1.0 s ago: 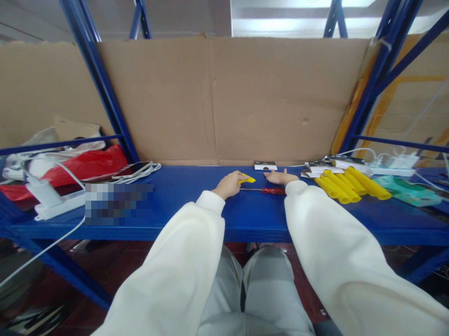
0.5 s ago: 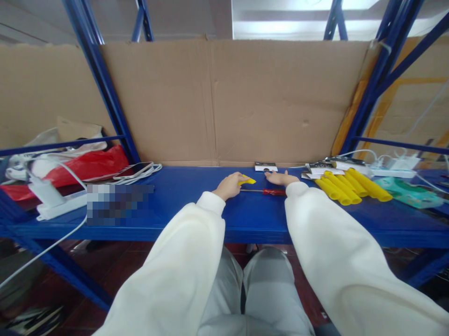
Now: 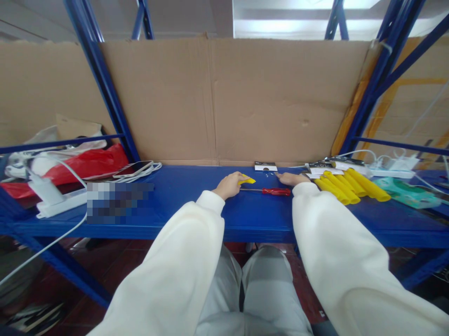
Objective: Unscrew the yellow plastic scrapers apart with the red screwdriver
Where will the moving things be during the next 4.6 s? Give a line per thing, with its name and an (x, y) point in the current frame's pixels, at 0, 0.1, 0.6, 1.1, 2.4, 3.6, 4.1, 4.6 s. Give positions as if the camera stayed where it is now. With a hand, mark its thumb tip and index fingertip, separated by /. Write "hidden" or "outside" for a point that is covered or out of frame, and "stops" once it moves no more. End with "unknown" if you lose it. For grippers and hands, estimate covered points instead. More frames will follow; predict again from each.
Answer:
small yellow clamp plate: hidden hidden (249, 175) (249, 174) (259, 181) (258, 177) stops
left hand: (239, 185)/(249, 178) (239, 185)/(249, 178) (242, 184)/(250, 178) (242, 184)/(250, 179) (230, 183)/(238, 177) (233, 184)/(241, 178) (234, 184)/(241, 178) (237, 180)/(240, 164)
right hand: (275, 174)/(273, 176) (276, 174)/(273, 176) (248, 177)/(255, 182) (250, 178)/(254, 181) (262, 182)/(254, 183) (278, 177)/(276, 182) (283, 179)/(281, 181) (275, 166)/(272, 165)

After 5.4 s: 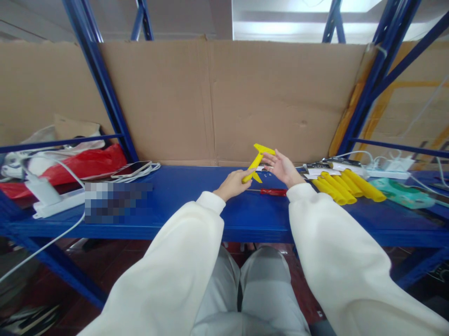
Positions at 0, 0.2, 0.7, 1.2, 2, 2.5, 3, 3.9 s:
yellow plastic scraper: (256, 162) (247, 158) (243, 169) (244, 171) (244, 171) (243, 174) stops
yellow plastic scraper: (337, 188) (337, 188) (337, 188) (337, 188) (338, 185) (338, 184) (315, 158) (256, 158)
black and white card sleeve: hidden hidden hidden hidden hidden (318, 169) (307, 147) (251, 155)
left hand: (248, 181)/(255, 169) (246, 175)/(248, 165) (248, 178)/(243, 177) (249, 181)/(245, 177) (247, 175)/(242, 173) (238, 178)/(242, 177) (242, 173)/(242, 165) (249, 164)/(243, 150)
right hand: (273, 150)/(262, 153) (265, 167)/(262, 162) (260, 180)/(257, 177) (265, 174)/(260, 171) (310, 173)/(313, 169) (318, 177)/(320, 174) (309, 158)/(311, 150) (256, 160)/(267, 144)

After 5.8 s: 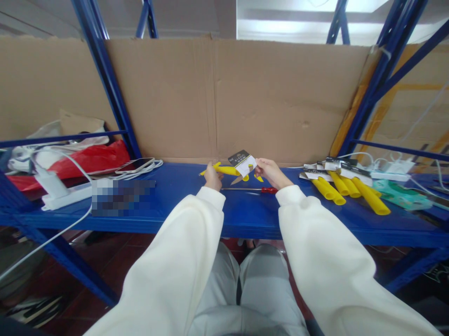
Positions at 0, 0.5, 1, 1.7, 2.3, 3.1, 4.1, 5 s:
yellow plastic scraper: (224, 170) (227, 179) (231, 182) (235, 184) (234, 185) (229, 184) (219, 185) (220, 184)
black and white card sleeve: (243, 162) (260, 155) (264, 164) stops
red screwdriver: (264, 189) (264, 189) (264, 189) (264, 189) (264, 189) (264, 189) (261, 181) (264, 178)
left hand: (213, 162)/(217, 162) (228, 168)/(221, 165) (234, 171)/(233, 168) (239, 173)/(238, 169) (238, 173)/(238, 169) (236, 173)/(235, 170) (226, 176)/(229, 176) (229, 171)/(229, 173)
right hand: (248, 158)/(257, 167) (270, 154)/(275, 154) (271, 158)/(275, 158) (267, 166)/(269, 162) (269, 163)/(269, 159) (265, 184)/(269, 186) (262, 185)/(265, 183) (267, 182)/(269, 181)

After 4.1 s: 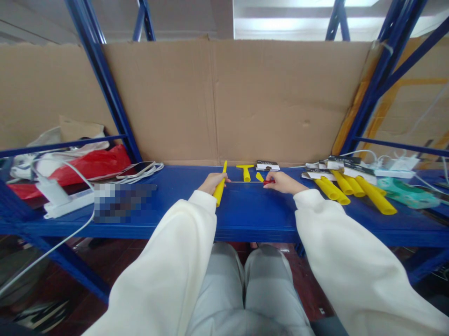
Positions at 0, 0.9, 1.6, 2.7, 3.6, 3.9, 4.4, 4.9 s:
right hand: (263, 186)/(266, 183) (268, 183)/(270, 181) (271, 183)/(272, 181) stops

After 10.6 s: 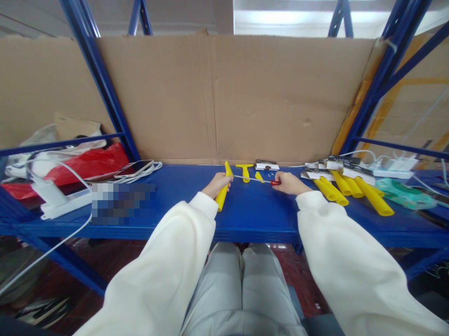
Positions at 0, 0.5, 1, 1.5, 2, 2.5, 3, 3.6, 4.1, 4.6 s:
right hand: (274, 186)/(274, 184) (272, 186)/(275, 184) (271, 192)/(274, 190) (244, 178)/(242, 177) (237, 174)/(234, 174) (239, 173)/(236, 174) (243, 174)/(238, 175) (277, 174)/(275, 177) (275, 177)/(272, 178) (278, 175)/(275, 177)

